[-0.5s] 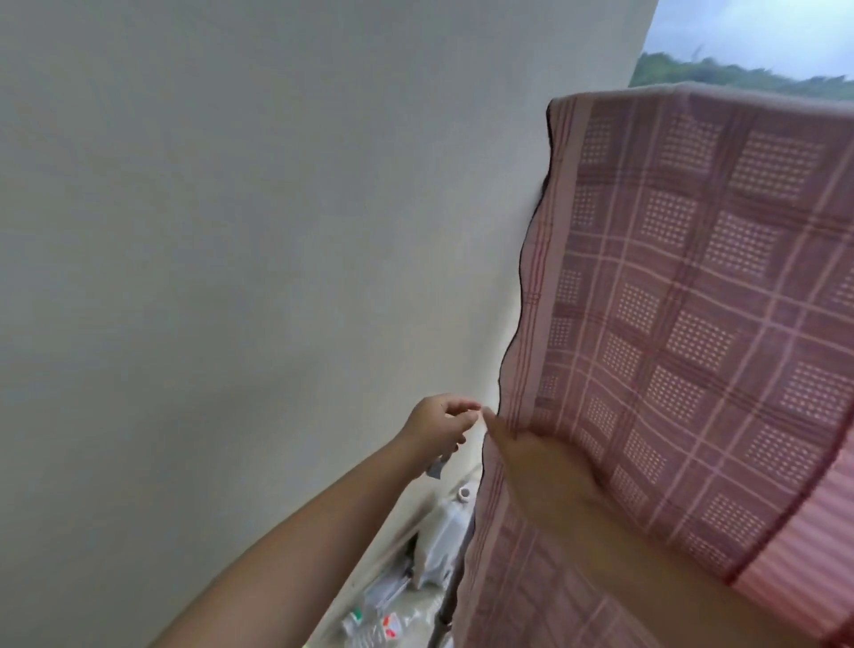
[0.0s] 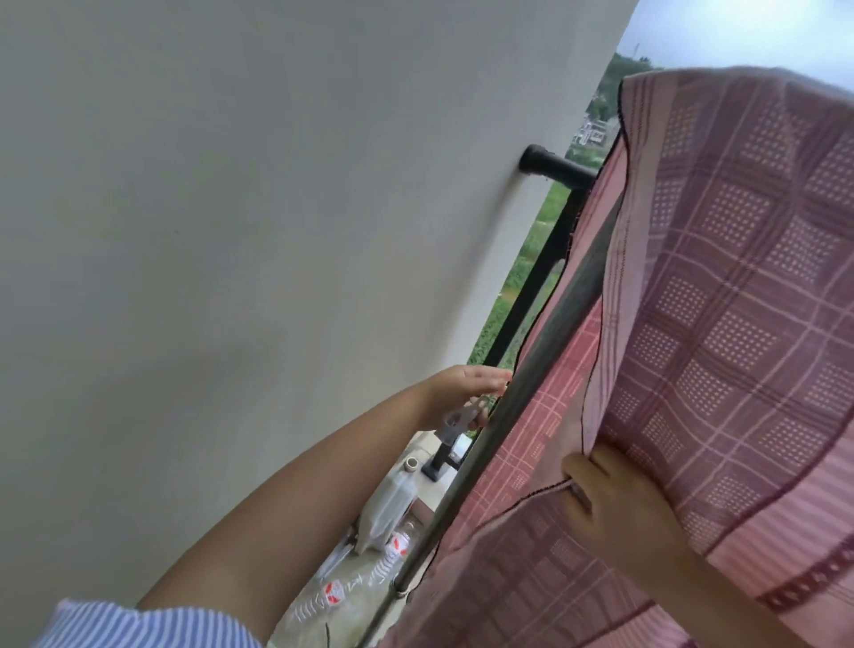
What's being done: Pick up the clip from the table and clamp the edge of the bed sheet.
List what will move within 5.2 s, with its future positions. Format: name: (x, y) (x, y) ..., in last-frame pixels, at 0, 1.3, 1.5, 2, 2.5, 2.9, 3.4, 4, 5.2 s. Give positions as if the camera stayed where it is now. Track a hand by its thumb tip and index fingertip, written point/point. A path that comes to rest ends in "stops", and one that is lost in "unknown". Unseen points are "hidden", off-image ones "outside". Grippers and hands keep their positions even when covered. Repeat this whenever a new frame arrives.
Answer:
pink plaid bed sheet: (714, 374) (684, 365) (675, 368) (685, 417) (684, 410) (675, 432) (590, 436) (572, 432) (585, 438)
gray plastic clip: hidden (552, 454) (550, 431) (529, 343) (504, 350) (503, 342) (502, 332) stops
gray plastic clip: (459, 421) hidden hidden hidden hidden (409, 449) (382, 489) (382, 499) (419, 495)
left hand: (515, 389)/(525, 388) (507, 379)/(507, 378) (512, 374)/(503, 368) (491, 373)/(494, 369) (494, 369)/(491, 368) (425, 394)/(428, 387) (356, 489)/(377, 462) (373, 508)/(371, 490) (421, 512)/(420, 486)
right hand: (575, 485)/(574, 490) (554, 454)/(525, 433) (530, 435)/(517, 403) (557, 333)/(517, 310) (495, 334)/(479, 327) (494, 347)/(459, 325) (450, 457)/(445, 449) (444, 468)/(435, 464) (478, 498)/(467, 500)

